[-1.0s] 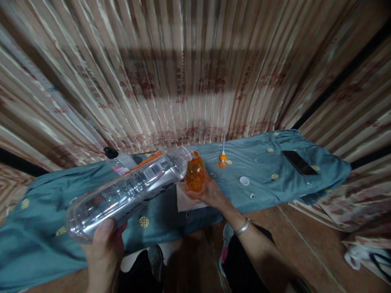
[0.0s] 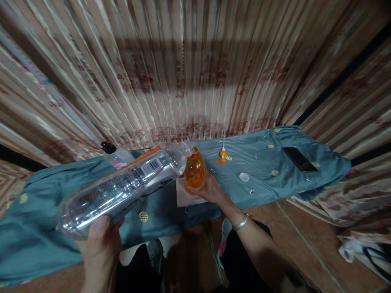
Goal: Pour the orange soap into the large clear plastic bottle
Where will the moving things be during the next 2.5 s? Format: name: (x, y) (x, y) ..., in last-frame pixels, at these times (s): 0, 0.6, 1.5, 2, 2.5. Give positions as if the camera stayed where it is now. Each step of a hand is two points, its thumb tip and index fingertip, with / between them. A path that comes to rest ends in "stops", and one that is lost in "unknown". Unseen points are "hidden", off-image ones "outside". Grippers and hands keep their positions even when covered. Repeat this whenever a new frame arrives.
large clear plastic bottle: (124, 190) (123, 190) (127, 188) (131, 186) (128, 188)
left hand: (112, 211)/(96, 220) (111, 213)/(95, 213) (114, 210)/(98, 210) (114, 209)/(103, 207) (113, 209)/(96, 219)

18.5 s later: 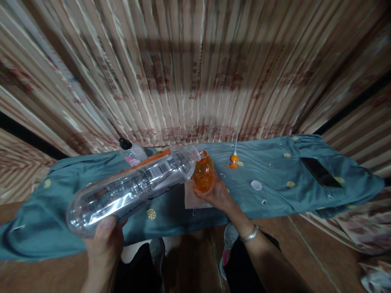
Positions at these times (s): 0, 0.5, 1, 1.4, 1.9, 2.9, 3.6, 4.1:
large clear plastic bottle: (133, 190) (133, 191) (135, 191) (132, 191) (132, 191) (133, 187) (138, 184) (131, 189)
left hand: (117, 210)/(99, 224) (116, 213)/(100, 216) (118, 209)/(105, 201) (118, 209)/(103, 205) (116, 207)/(100, 195) (117, 208)/(102, 206) (122, 203)/(108, 208) (111, 208)/(97, 201)

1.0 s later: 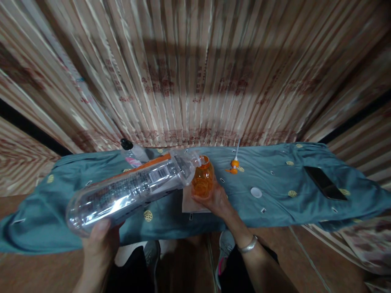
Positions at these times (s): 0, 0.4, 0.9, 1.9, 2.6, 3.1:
small orange soap bottle: (203, 178) (203, 178) (201, 179) (196, 174) (202, 175) (199, 177)
left hand: (115, 210)/(103, 201) (115, 210)/(101, 205) (112, 208)/(98, 194) (114, 209)/(100, 205) (119, 204)/(105, 208) (108, 209)/(95, 200)

